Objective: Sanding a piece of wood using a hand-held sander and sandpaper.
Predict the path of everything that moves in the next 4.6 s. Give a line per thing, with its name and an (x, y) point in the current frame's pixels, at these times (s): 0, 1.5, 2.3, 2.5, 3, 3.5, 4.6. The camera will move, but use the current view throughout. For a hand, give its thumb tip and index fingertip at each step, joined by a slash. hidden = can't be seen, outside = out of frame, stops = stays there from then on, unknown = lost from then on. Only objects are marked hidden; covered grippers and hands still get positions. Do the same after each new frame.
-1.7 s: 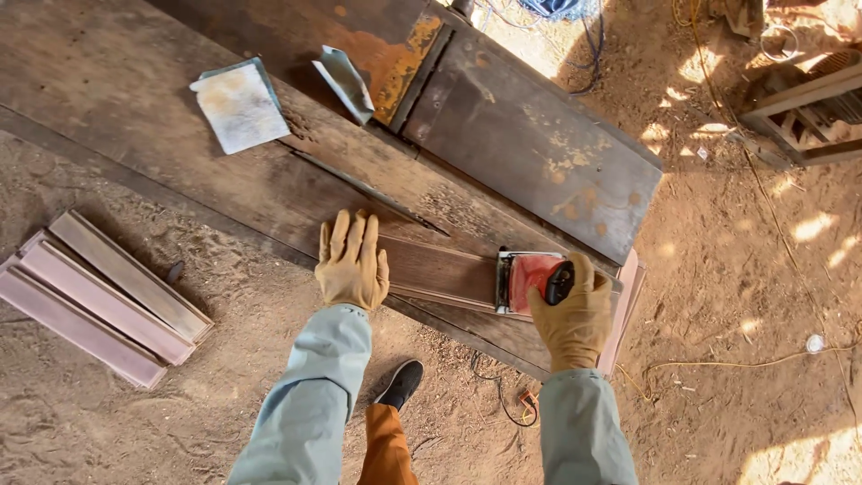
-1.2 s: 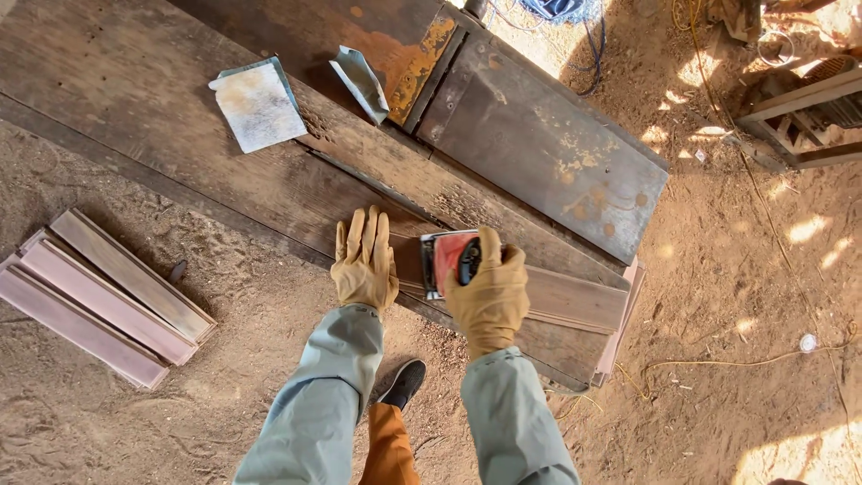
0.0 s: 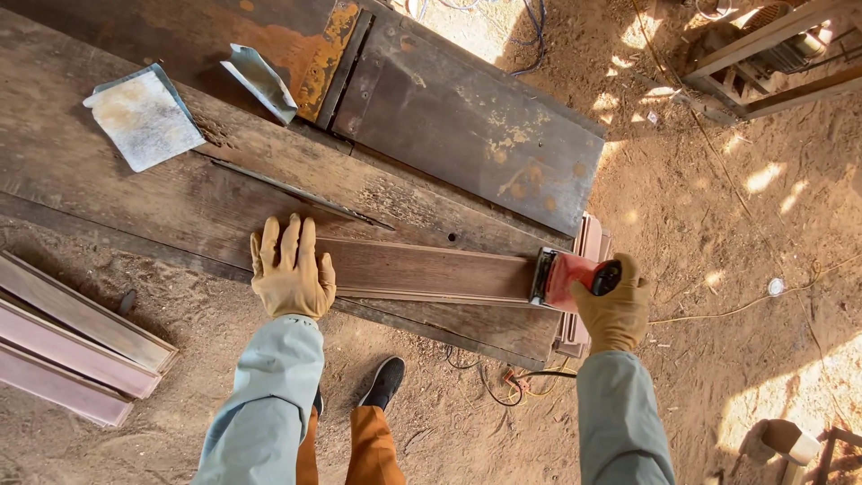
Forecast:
red and black hand-held sander: (572, 280) (352, 254) (445, 265) (497, 274) (571, 287) (541, 281) (326, 291)
brown grooved wooden plank: (424, 272) (436, 277) (399, 270) (402, 273) (413, 274) (417, 281) (426, 302)
left hand: (324, 254)/(308, 220) (316, 255)/(296, 217) (301, 252)/(284, 217) (304, 252)/(287, 219) (309, 253)/(293, 220) (313, 257)/(297, 222) (263, 295)/(256, 284)
right hand: (574, 282)/(611, 257) (349, 264)/(374, 216) (443, 269)/(479, 230) (496, 275)/(528, 246) (571, 289)/(610, 264) (544, 285)/(575, 258) (320, 294)/(351, 249)

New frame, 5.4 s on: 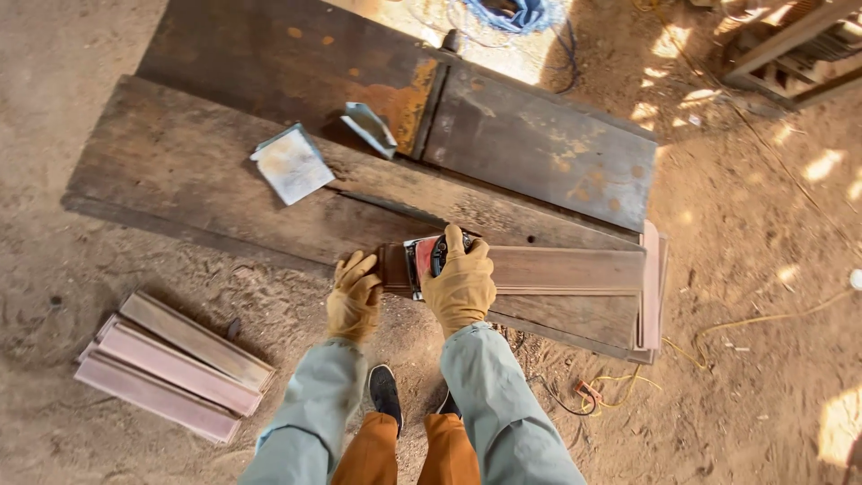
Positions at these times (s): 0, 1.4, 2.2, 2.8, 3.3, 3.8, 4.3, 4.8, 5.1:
red and black hand-held sander: (434, 261) (621, 256) (512, 248) (607, 257) (638, 257) (558, 249) (484, 250) (538, 254) (604, 264)
left hand: (381, 279)/(379, 282) (438, 253)/(416, 232) (432, 248)/(420, 220) (436, 247)/(426, 221) (436, 247)/(425, 221) (429, 247)/(416, 220) (420, 245)/(410, 215) (431, 247)/(422, 219) (435, 249)/(426, 220)
right hand: (426, 263)/(450, 227) (621, 261)/(647, 232) (508, 249)/(528, 221) (607, 259)/(633, 231) (640, 260)/(667, 233) (561, 251)/(583, 218) (482, 240)/(502, 219) (537, 242)/(558, 226) (610, 267)/(635, 237)

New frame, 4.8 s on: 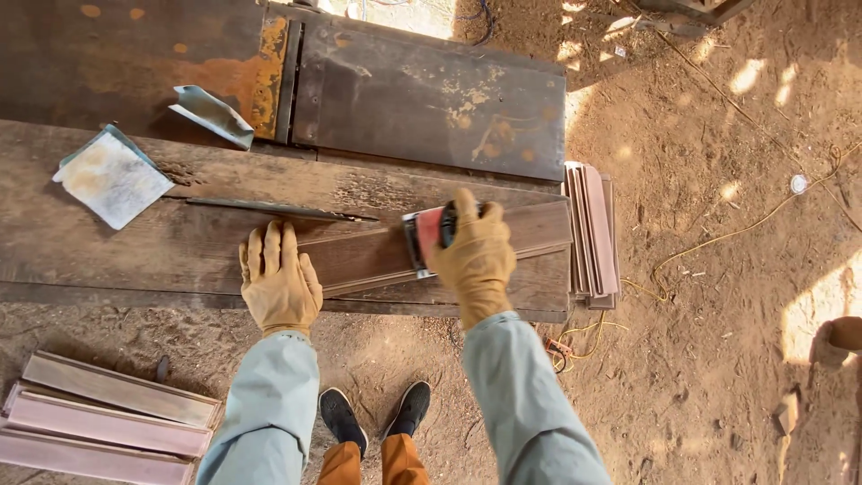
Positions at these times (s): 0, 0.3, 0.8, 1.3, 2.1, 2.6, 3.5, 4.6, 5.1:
red and black hand-held sander: (432, 237) (521, 230) (594, 226) (523, 233) (331, 269) (254, 287) (411, 254) (526, 226) (434, 242)
brown grooved wooden plank: (415, 251) (417, 252) (423, 254) (420, 257) (414, 263) (403, 267) (396, 255) (426, 253) (424, 253)
left hand: (306, 253)/(287, 222) (310, 255)/(292, 222) (313, 255)/(296, 224) (310, 257)/(292, 227) (266, 311)/(243, 283) (264, 316)/(258, 303) (270, 292)/(255, 256) (337, 264)/(308, 229) (335, 265)/(305, 230)
right hand: (427, 223)/(450, 200) (529, 232)/(550, 192) (595, 227)/(626, 190) (525, 239)/(545, 197) (333, 275)/(345, 223) (255, 294)/(266, 239) (415, 253)/(434, 212) (529, 230)/(550, 191) (426, 238)/(450, 205)

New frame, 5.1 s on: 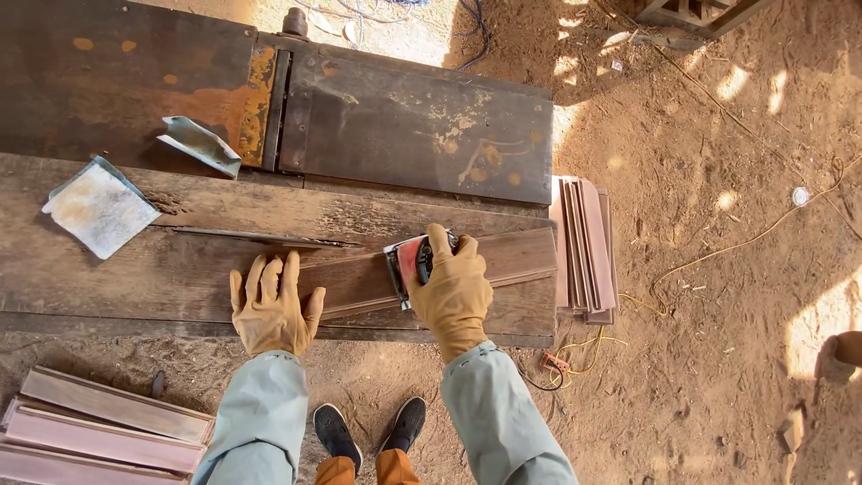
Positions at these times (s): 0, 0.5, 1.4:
red and black hand-held sander: (418, 267) (540, 250) (491, 255)
right hand: (409, 263)/(433, 231) (548, 254)/(572, 214) (486, 259)/(519, 216)

